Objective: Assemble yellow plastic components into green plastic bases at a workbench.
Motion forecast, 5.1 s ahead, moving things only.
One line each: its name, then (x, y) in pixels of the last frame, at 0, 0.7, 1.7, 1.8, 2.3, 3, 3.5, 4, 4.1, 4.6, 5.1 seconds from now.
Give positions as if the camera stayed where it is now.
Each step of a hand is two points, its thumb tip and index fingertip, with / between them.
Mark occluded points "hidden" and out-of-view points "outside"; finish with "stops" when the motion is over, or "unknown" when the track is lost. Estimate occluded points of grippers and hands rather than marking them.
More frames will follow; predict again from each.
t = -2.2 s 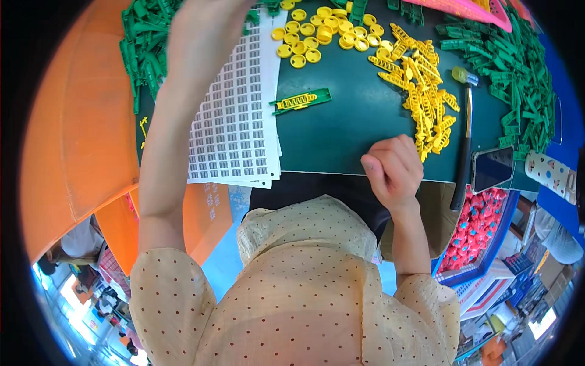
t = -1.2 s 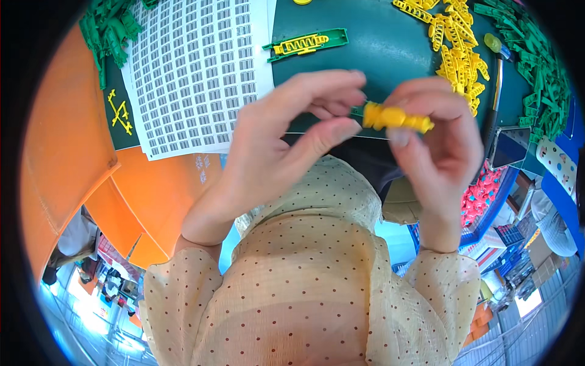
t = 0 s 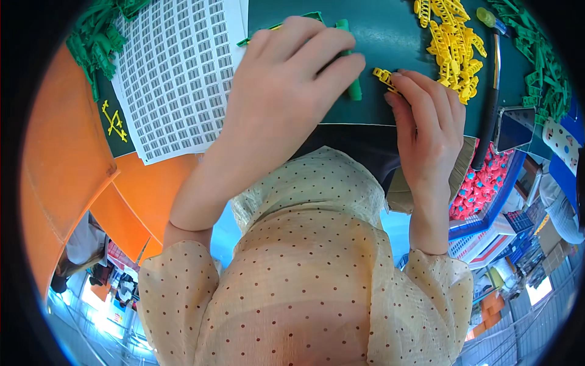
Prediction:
green plastic base: (349, 60) (343, 86) (347, 91) (348, 92) (352, 87) (295, 52) stops
yellow plastic spring insert: (390, 81) (381, 92) (352, 88) (351, 88) (362, 88) (291, 54) stops
green plastic base: hidden hidden hidden hidden hidden hidden hidden hidden hidden (359, 100) (338, 94)
left hand: (334, 73)/(351, 60) (326, 101)/(335, 69) (329, 95)/(339, 77) (329, 95)/(340, 77) (325, 97)/(342, 87) (273, 64)/(259, 45) outside unknown
right hand: (394, 95)/(396, 77) (394, 105)/(395, 81) (368, 101)/(358, 83) (369, 101)/(358, 83) (370, 100)/(363, 79) (381, 89)/(384, 86) (352, 109)/(384, 116) (354, 93)/(376, 110) (362, 95)/(375, 104) (395, 2)/outside (364, 128)/(377, 103)

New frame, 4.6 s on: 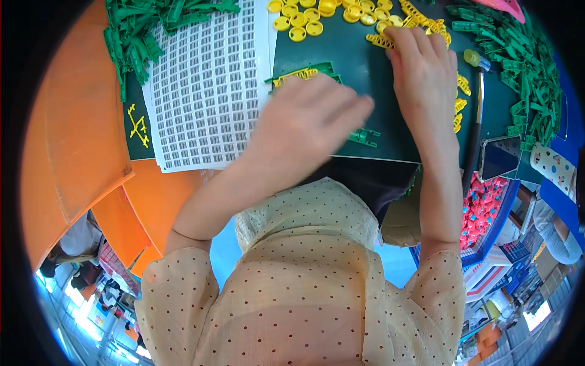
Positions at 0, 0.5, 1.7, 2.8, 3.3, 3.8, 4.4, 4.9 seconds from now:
green plastic base: (358, 135) (341, 129) (362, 128) (353, 129) (342, 135) (346, 134) (351, 131) (345, 130)
yellow plastic spring insert: hidden (369, 146) (378, 126) (350, 102) (351, 97) (356, 97) (364, 98) (352, 123)
left hand: (342, 126)/(363, 108) (319, 145)/(323, 115) (335, 165)/(349, 149) (342, 154)/(355, 141) (318, 137)/(323, 120) (320, 140)/(324, 127) (331, 141)/(334, 122) (330, 140)/(329, 127)
right hand: (393, 50)/(389, 30) (360, 158)/(371, 138) (380, 134)/(386, 122) (362, 122)/(364, 112) (355, 110)/(359, 92) (369, 112)/(370, 102) (371, 105)/(368, 89) (365, 132)/(359, 121)

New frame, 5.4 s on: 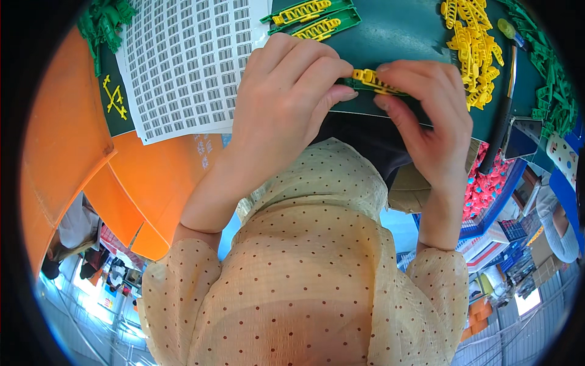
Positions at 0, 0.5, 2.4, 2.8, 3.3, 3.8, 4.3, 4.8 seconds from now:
green plastic base: (362, 84) (359, 81) (331, 24) stops
yellow plastic spring insert: (377, 81) (361, 81) (325, 23) stops
green plastic base: hidden hidden hidden hidden (362, 91) (363, 82) (356, 84) (386, 80)
yellow plastic spring insert: hidden hidden hidden hidden (458, 93) (444, 93) (429, 85) (400, 104)
left hand: (339, 89)/(342, 72) (341, 86)/(353, 54) outside unknown
right hand: (385, 93)/(388, 73) (376, 95)/(372, 78) (368, 93)/(388, 108) (383, 90)/(391, 99) (442, 74)/(464, 73) (437, 94)/(450, 89) (417, 93)/(437, 80) (405, 116)/(421, 87)

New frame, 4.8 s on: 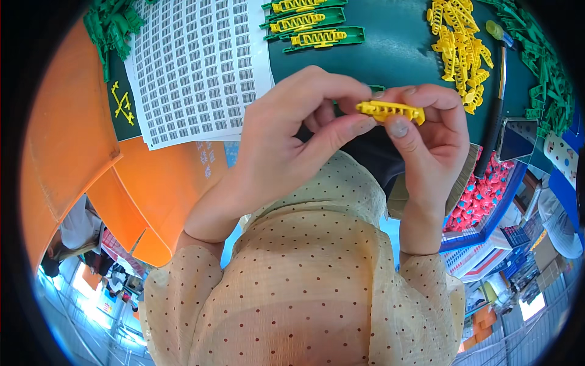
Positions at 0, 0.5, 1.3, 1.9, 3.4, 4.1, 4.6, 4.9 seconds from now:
green plastic base: (375, 89) (375, 89) (337, 100) (340, 99) (317, 57) stops
yellow plastic spring insert: (390, 111) (370, 98) (338, 102) (344, 100) (311, 57) stops
green plastic base: hidden hidden hidden hidden hidden (379, 96) (366, 89) (366, 89)
yellow plastic spring insert: hidden hidden hidden hidden hidden hidden (390, 120) (363, 138)
left hand: (349, 124)/(355, 92) (359, 132)/(358, 118) (327, 112)/(327, 84) (322, 111)/(328, 101) outside (361, 115)/(384, 100) (354, 132)/(363, 104) (334, 146)/(346, 135)
right hand: (394, 121)/(408, 94) (389, 151)/(407, 98) (357, 114)/(348, 94) (356, 109)/(350, 92) (372, 90)/(378, 96) (450, 69)/(463, 50) (382, 134)/(397, 102) (361, 150)/(367, 126)

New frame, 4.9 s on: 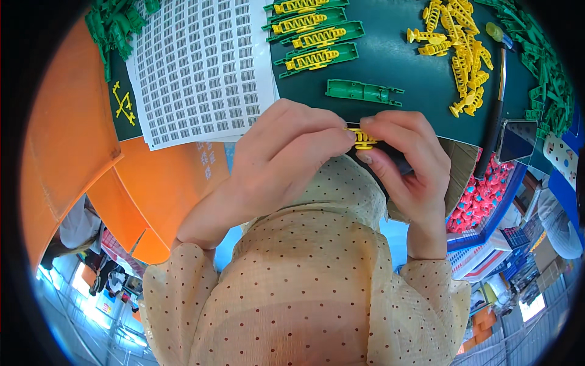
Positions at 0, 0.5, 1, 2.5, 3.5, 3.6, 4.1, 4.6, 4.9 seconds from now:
green plastic base: (364, 92) (370, 98) (385, 98) (377, 98) (337, 76) (331, 80) stops
yellow plastic spring insert: (363, 139) (411, 116) (438, 95) (384, 100) (332, 78) (326, 82) stops
green plastic base: hidden hidden hidden hidden hidden hidden hidden (315, 71) (380, 108)
left hand: (334, 147)/(346, 136) (341, 116)/(355, 94) (352, 93)/(386, 75) (348, 105)/(367, 95) (318, 100)/(315, 84) (280, 66)/(271, 43) outside (268, 85)/(270, 71) (343, 124)/(357, 109)
right hand: (361, 152)/(367, 128) (408, 127)/(418, 107) (427, 107)/(443, 94) (389, 111)/(387, 91) (399, 110)/(415, 111) (405, 107)/(415, 114) (422, 93)/(413, 108) (441, 77)/(443, 64) (429, 54)/(427, 36)

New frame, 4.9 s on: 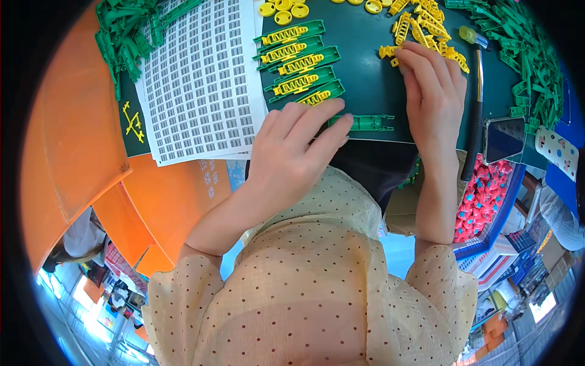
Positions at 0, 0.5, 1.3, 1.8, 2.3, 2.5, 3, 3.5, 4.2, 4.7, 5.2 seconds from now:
green plastic base: (362, 123) (393, 133) (388, 92) (379, 100) stops
yellow plastic spring insert: hidden (403, 56) (441, 51) (389, 136) (377, 154) (374, 151) (380, 178) (361, 179) hidden hidden (394, 107)
left hand: (330, 140)/(340, 125) (364, 145)/(385, 126) (376, 143)/(386, 123) (361, 141)/(369, 120) (355, 164)/(360, 144) (353, 169)/(360, 148) (365, 168)/(383, 155) (360, 162)/(352, 167) (296, 120)/(303, 104) (300, 121)/(306, 107) (304, 124)/(309, 103)
right hand: (406, 67)/(402, 50) (400, 58)/(402, 49) (428, 60)/(444, 36) (370, 152)/(392, 128) (362, 168)/(378, 156) (360, 169)/(375, 157) (356, 196)/(385, 171) (357, 187)/(367, 170) (348, 109)/(347, 97) (338, 108)/(328, 100) (407, 120)/(413, 111)

